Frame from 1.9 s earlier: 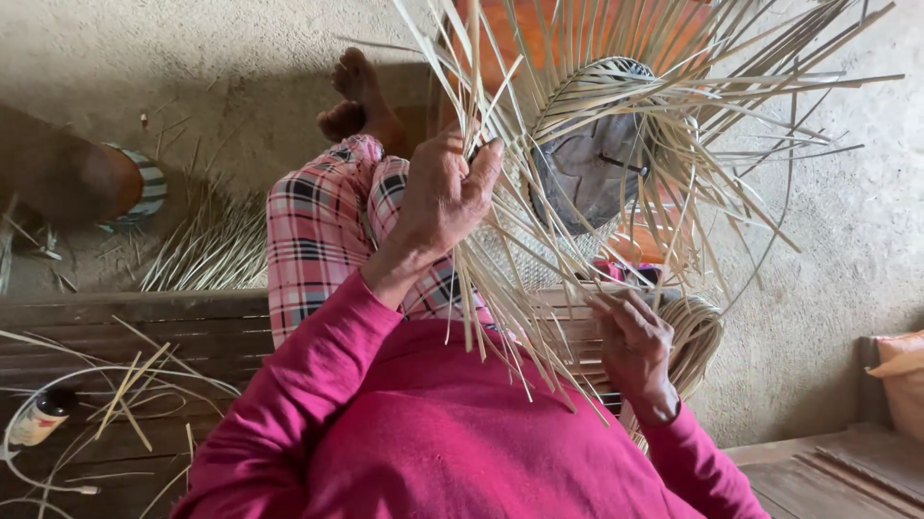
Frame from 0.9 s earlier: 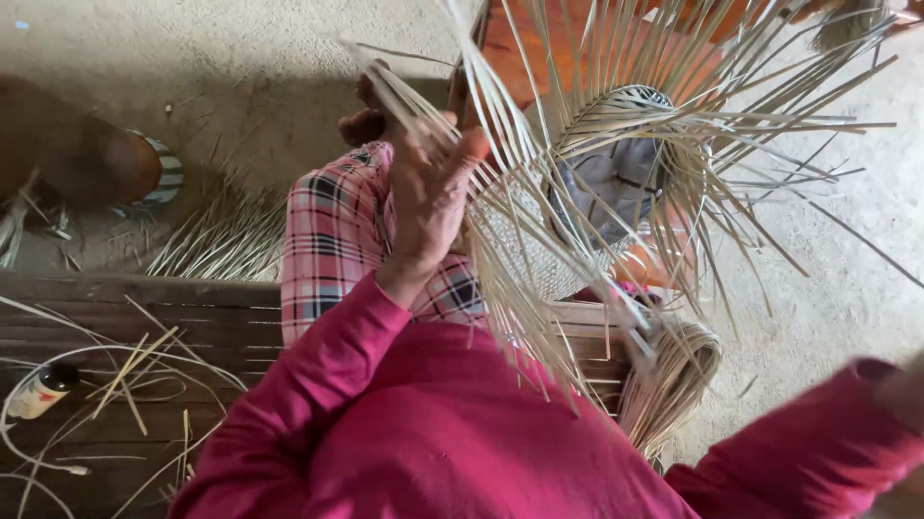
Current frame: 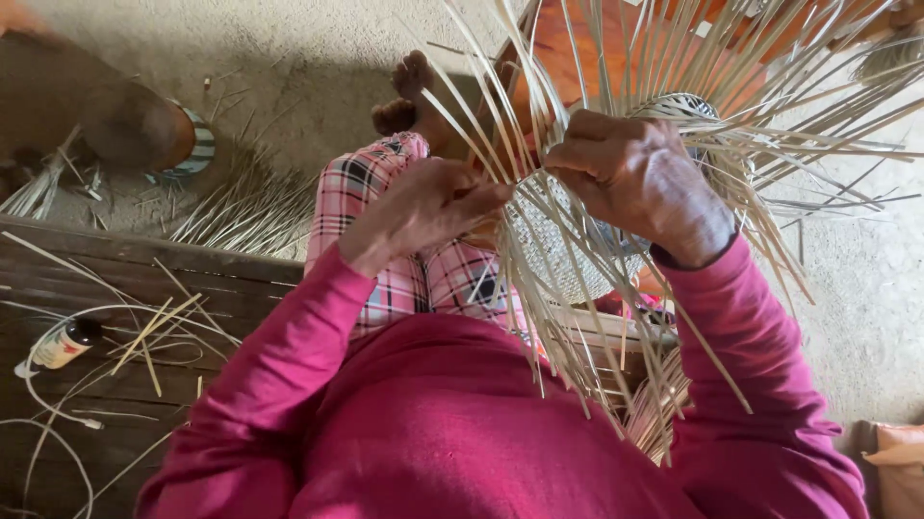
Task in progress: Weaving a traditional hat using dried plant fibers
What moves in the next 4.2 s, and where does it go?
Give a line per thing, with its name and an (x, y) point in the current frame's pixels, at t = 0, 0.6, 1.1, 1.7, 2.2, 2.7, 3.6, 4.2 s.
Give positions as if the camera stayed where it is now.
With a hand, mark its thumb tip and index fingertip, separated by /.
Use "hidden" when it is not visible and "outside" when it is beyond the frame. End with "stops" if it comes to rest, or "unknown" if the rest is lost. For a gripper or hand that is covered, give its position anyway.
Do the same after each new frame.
left hand: (495, 195)/(469, 212) (500, 191)/(476, 216) (505, 200)/(487, 223) (495, 197)/(499, 213) (500, 196)/(516, 204) (506, 182)/(499, 199) (523, 181)/(527, 184) (526, 177)/(531, 169)
right hand: (553, 156)/(553, 169) (694, 103)/(679, 123) (536, 186)/(570, 179) (532, 193)/(520, 174) (521, 197)/(519, 198) (494, 176)/(528, 177) (515, 158)/(505, 155) (537, 154)/(533, 162)

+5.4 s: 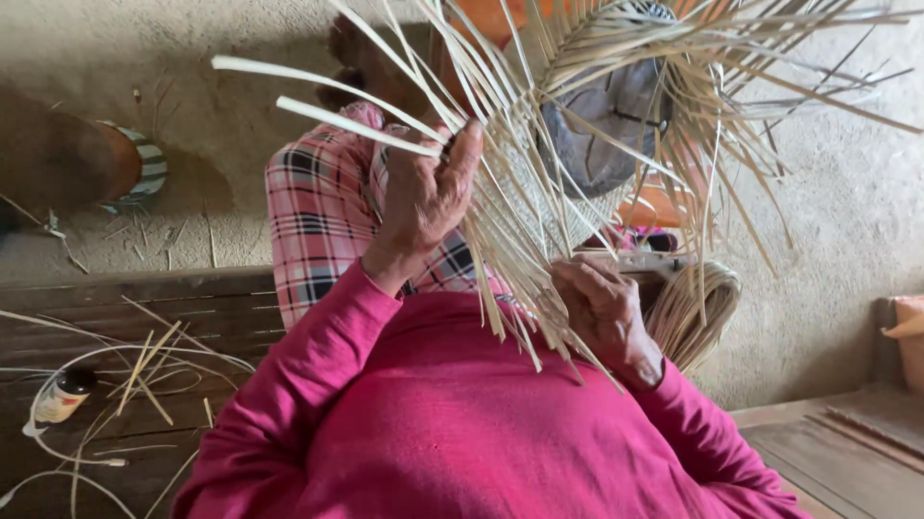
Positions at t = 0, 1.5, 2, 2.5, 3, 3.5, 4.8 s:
partly woven straw hat on a dark mold: (585, 133) (560, 136) (591, 122) (585, 125) (583, 129) (583, 128) (590, 125)
left hand: (479, 143)/(462, 126) (461, 170)/(387, 204) (505, 137)/(495, 119) (555, 95)/(509, 71) (542, 108)/(511, 118) (546, 94)/(533, 80) (522, 107)/(518, 93)
right hand: (562, 284)/(548, 276) (839, 167)/(829, 129) (498, 212)/(526, 147) (575, 77)/(573, 85) (636, 40)/(599, 53) (545, 75)/(538, 67) (431, 245)/(378, 236)

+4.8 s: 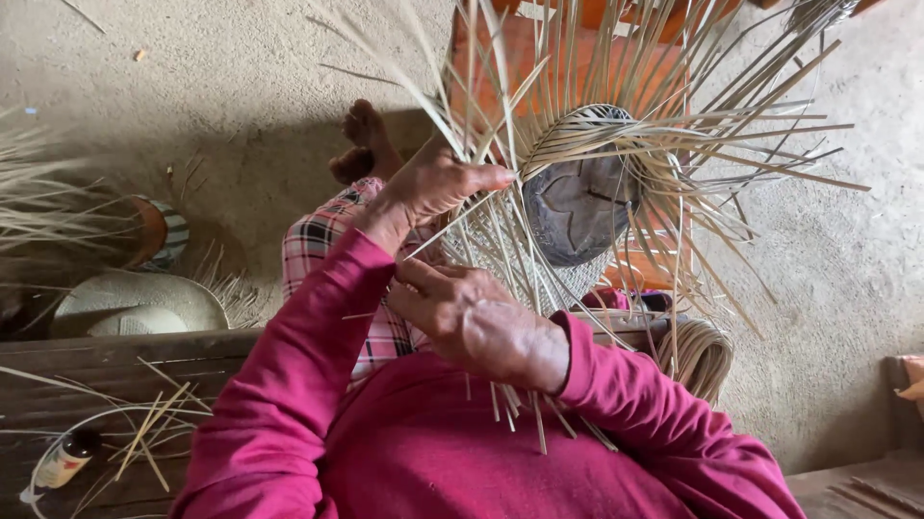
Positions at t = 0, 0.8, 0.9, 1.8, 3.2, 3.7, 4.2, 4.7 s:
partly woven straw hat on a dark mold: (566, 205) (555, 210) (554, 209) (552, 208) (548, 209) (549, 211) (546, 212) (540, 213)
left hand: (509, 189)/(505, 178) (446, 239)/(439, 250) (447, 237)/(439, 250) (439, 242)/(445, 234) (441, 236)/(449, 206) (459, 223)/(448, 230) (442, 212)/(448, 227) (458, 215)/(461, 213)
right hand: (430, 308)/(383, 301) (413, 309)/(388, 306) (442, 297)/(425, 293) (423, 219)/(447, 212) (457, 201)/(477, 201) (431, 208)/(461, 202) (449, 220)/(453, 216) (468, 203)/(466, 205)

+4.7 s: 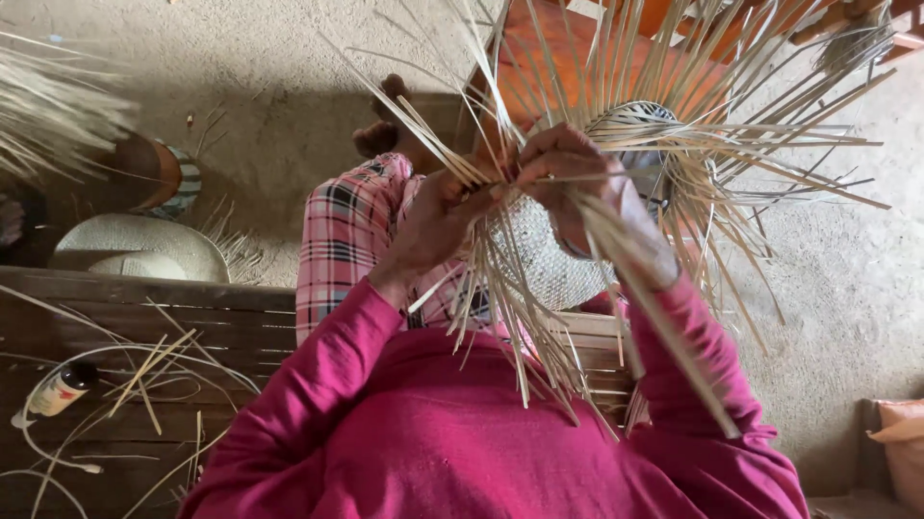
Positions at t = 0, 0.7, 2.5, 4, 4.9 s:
left hand: (502, 194)/(505, 192) (508, 197)/(515, 199) (512, 183)/(521, 181) (530, 173)/(535, 176) (524, 167)/(502, 194)
right hand: (517, 182)/(515, 184) (482, 169)/(504, 173) (510, 149)/(541, 163) (538, 167)/(542, 173) (528, 153)/(546, 166)

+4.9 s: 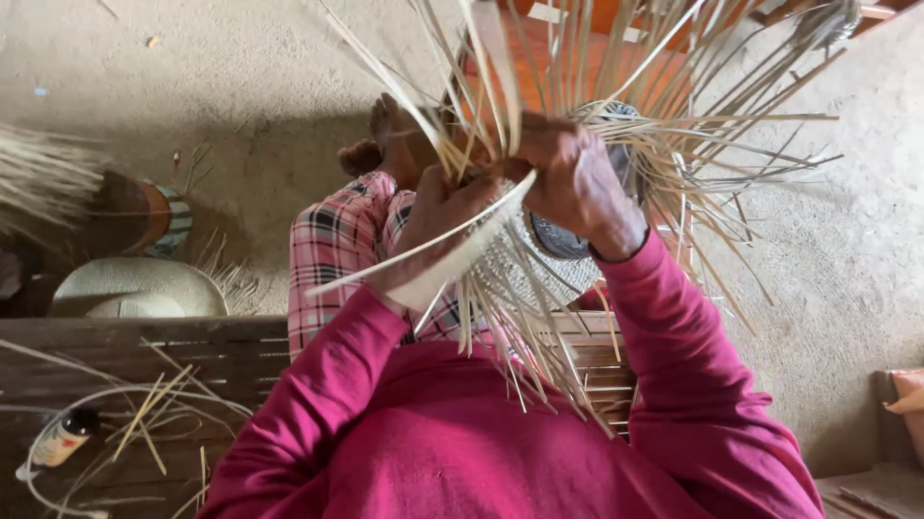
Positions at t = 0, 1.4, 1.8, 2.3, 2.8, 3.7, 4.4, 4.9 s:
left hand: (494, 176)/(475, 205) (512, 169)/(504, 172) (514, 174)/(495, 188) (515, 175)/(508, 145) (511, 174)/(514, 171) (529, 170)/(530, 171) (511, 160)/(506, 158) (538, 171)/(498, 181)
right hand: (495, 163)/(515, 173) (529, 146)/(538, 157) (525, 140)/(542, 164) (533, 136)/(521, 152) (523, 127)/(526, 147) (520, 123)/(533, 131) (521, 125)/(537, 136) (561, 204)/(596, 160)

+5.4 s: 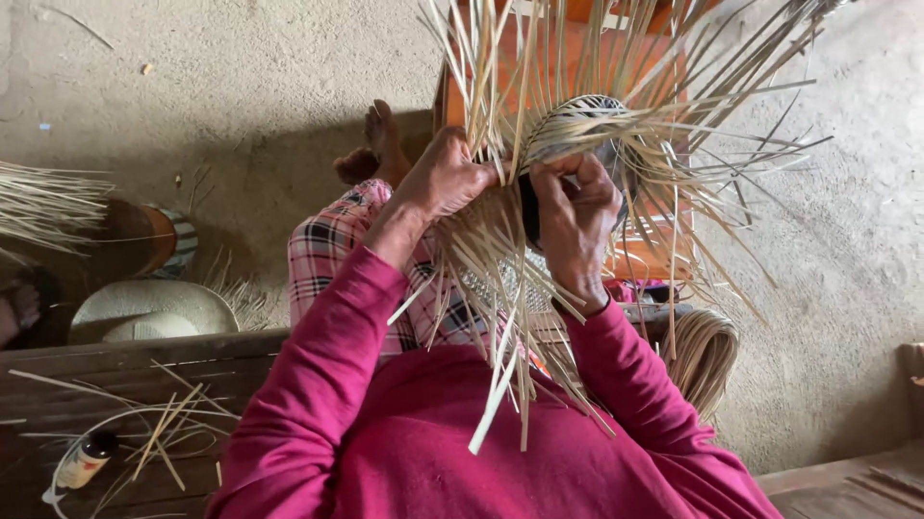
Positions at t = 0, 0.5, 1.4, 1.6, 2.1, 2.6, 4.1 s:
partly woven straw hat on a dark mold: (552, 199) (547, 199) (561, 192) (556, 198) (557, 198) (560, 199) (535, 213)
left hand: (501, 166)/(478, 182) (512, 161)/(483, 180) (515, 166)/(471, 173) (518, 165)/(469, 173) (506, 175)/(484, 132) (486, 168)/(436, 126) (439, 227)/(442, 243)
right hand: (536, 167)/(541, 174) (558, 135)/(538, 153) (509, 266)/(493, 289) (524, 195)/(519, 203) (526, 147)/(514, 145) (398, 268)/(378, 271) (453, 214)/(422, 196)

